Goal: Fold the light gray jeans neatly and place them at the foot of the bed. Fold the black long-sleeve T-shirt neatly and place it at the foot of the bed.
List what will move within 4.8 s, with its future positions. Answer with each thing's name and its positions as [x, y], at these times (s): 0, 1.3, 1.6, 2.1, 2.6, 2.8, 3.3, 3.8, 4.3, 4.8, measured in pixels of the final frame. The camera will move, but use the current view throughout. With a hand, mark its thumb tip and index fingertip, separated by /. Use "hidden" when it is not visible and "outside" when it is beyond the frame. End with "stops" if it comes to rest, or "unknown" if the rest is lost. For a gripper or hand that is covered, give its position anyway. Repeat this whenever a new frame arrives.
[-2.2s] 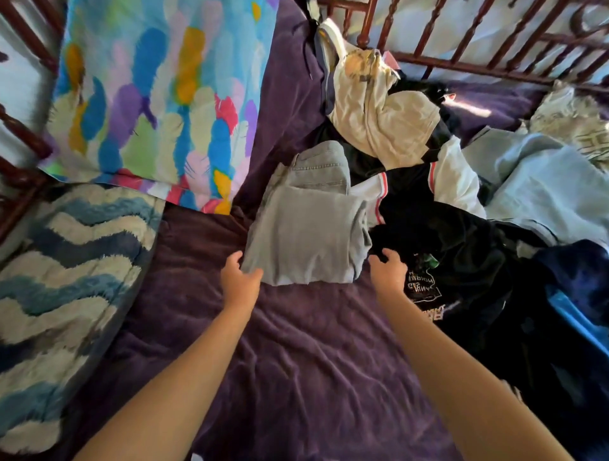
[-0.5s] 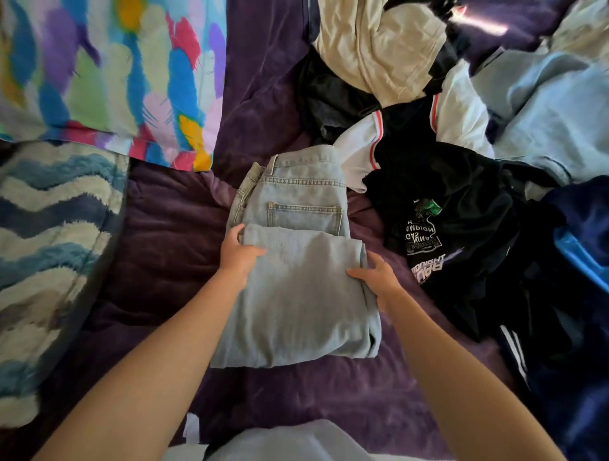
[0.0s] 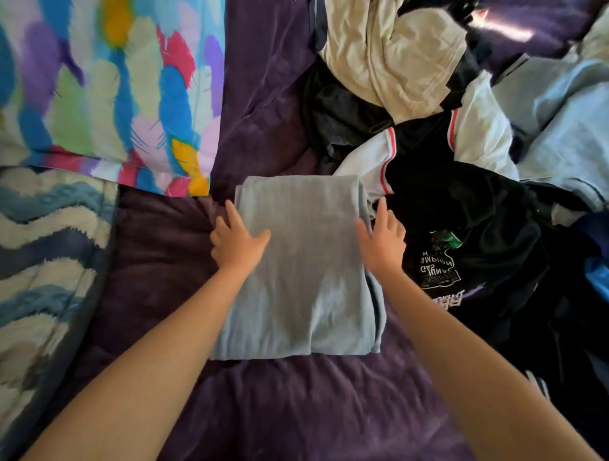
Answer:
light gray jeans: [303, 266] [303, 265] [334, 285] outside hidden hidden hidden outside outside outside
left hand: [266, 229]/[226, 199] [244, 323]/[257, 306] [263, 271]/[291, 247] [550, 396]/[543, 369] unknown
right hand: [359, 219]/[384, 194] [363, 333]/[341, 303] [412, 330]/[409, 281] outside unknown

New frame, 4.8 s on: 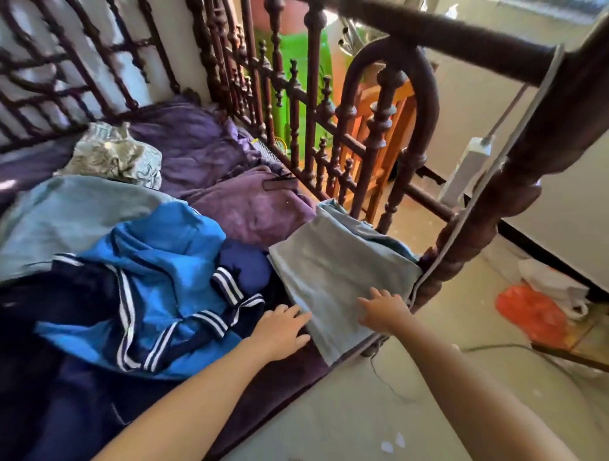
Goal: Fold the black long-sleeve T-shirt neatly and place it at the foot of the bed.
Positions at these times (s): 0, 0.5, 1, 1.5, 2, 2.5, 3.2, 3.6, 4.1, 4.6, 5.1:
left hand: [309, 330]/[310, 305] [58, 372]/[47, 352] outside outside outside outside outside outside unknown
right hand: [356, 315]/[355, 294] [176, 304]/[178, 279] outside outside outside outside outside outside outside outside outside

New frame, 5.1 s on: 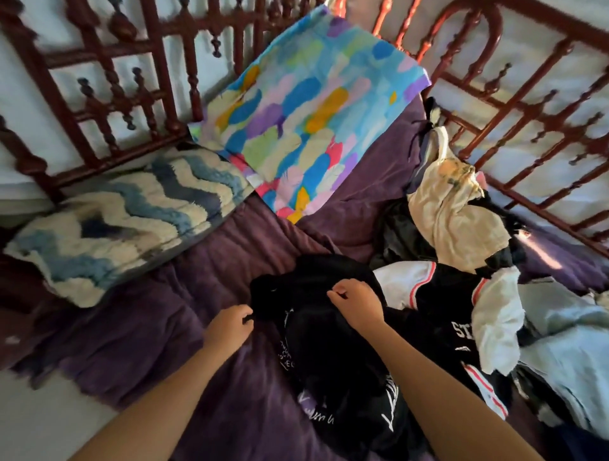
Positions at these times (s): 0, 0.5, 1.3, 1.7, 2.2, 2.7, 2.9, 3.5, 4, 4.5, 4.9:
black long-sleeve printed T-shirt: [338, 361] [327, 334] [335, 325] [399, 360] outside outside outside outside outside [502, 374] [444, 355]
left hand: [249, 318]/[250, 308] [240, 289]/[238, 282] [307, 262]/[289, 245] [456, 303]/[430, 254] outside outside outside unknown
right hand: [329, 287]/[334, 285] [303, 261]/[307, 246] [368, 247]/[365, 242] [485, 269]/[498, 279] outside unknown

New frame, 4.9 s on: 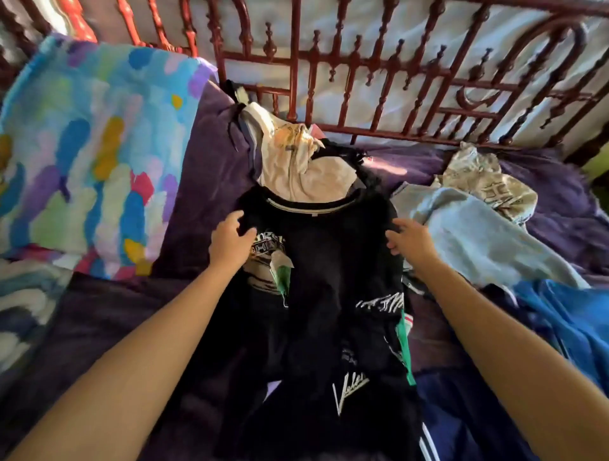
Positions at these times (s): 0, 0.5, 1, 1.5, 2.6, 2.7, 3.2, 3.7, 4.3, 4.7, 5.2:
black long-sleeve printed T-shirt: [319, 323] [314, 328] [312, 327] [297, 341] [289, 390] [293, 412] [285, 439] [294, 428] [338, 405] [339, 407] [338, 398]
left hand: [253, 228]/[240, 214] [238, 420]/[224, 407] [224, 439]/[218, 436] outside outside outside outside [264, 449]/[256, 414] [380, 378]/[367, 351] [428, 417]/[415, 388] [400, 414]/[387, 388]
right hand: [388, 234]/[391, 223] [362, 432]/[373, 413] outside/[336, 414] outside/[356, 430] outside outside outside outside [533, 386]/[523, 372] outside/[580, 457] outside

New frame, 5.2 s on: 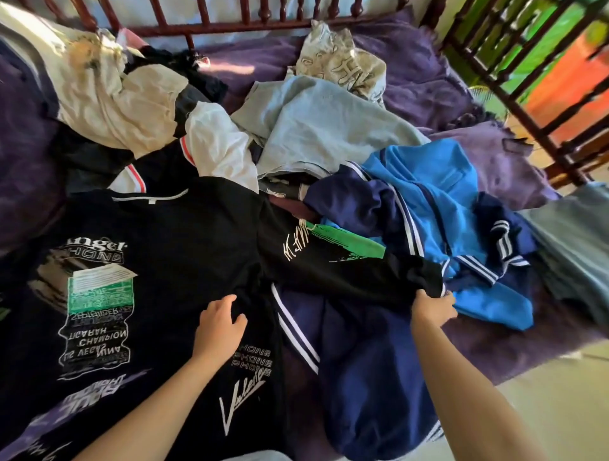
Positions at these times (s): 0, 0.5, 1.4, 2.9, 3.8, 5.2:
black long-sleeve printed T-shirt: [157, 318] [160, 316] [86, 362] [152, 323] outside outside
left hand: [241, 309]/[232, 290] [229, 316]/[219, 297] [20, 349]/[57, 344] outside outside outside/[63, 308]
right hand: [422, 293]/[443, 295] [421, 280]/[431, 278] [12, 276]/[28, 262] [39, 369]/[51, 347] outside outside

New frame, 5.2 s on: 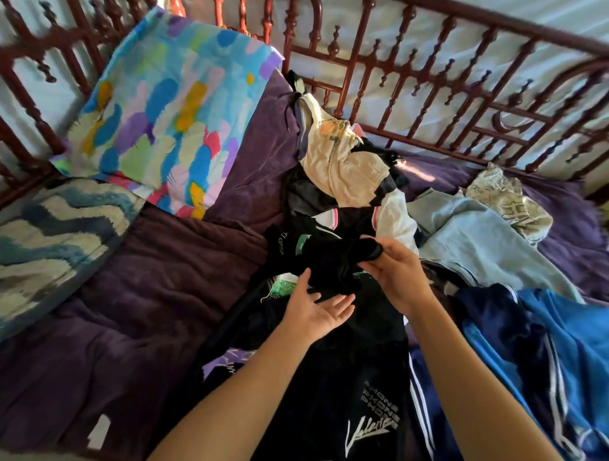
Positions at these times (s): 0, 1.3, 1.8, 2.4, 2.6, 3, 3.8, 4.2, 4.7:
black long-sleeve printed T-shirt: [319, 347] [321, 344] [319, 344] [319, 344] [319, 344] [319, 344] [330, 318] [327, 318] [305, 372]
left hand: [318, 269]/[330, 292] [281, 348]/[283, 313] [225, 331]/[247, 301] [284, 351]/[301, 318] [289, 346]/[302, 316] [299, 295]/[304, 273] [292, 232]/[285, 217] [267, 224]/[271, 195] [222, 296]/[229, 293]
right hand: [366, 254]/[363, 244] [397, 378]/[404, 363] [350, 366]/[357, 334] [370, 400]/[370, 380] [387, 411]/[383, 400] [387, 319]/[393, 306] [390, 252]/[395, 245] [417, 264]/[418, 261] [412, 377]/[409, 363]

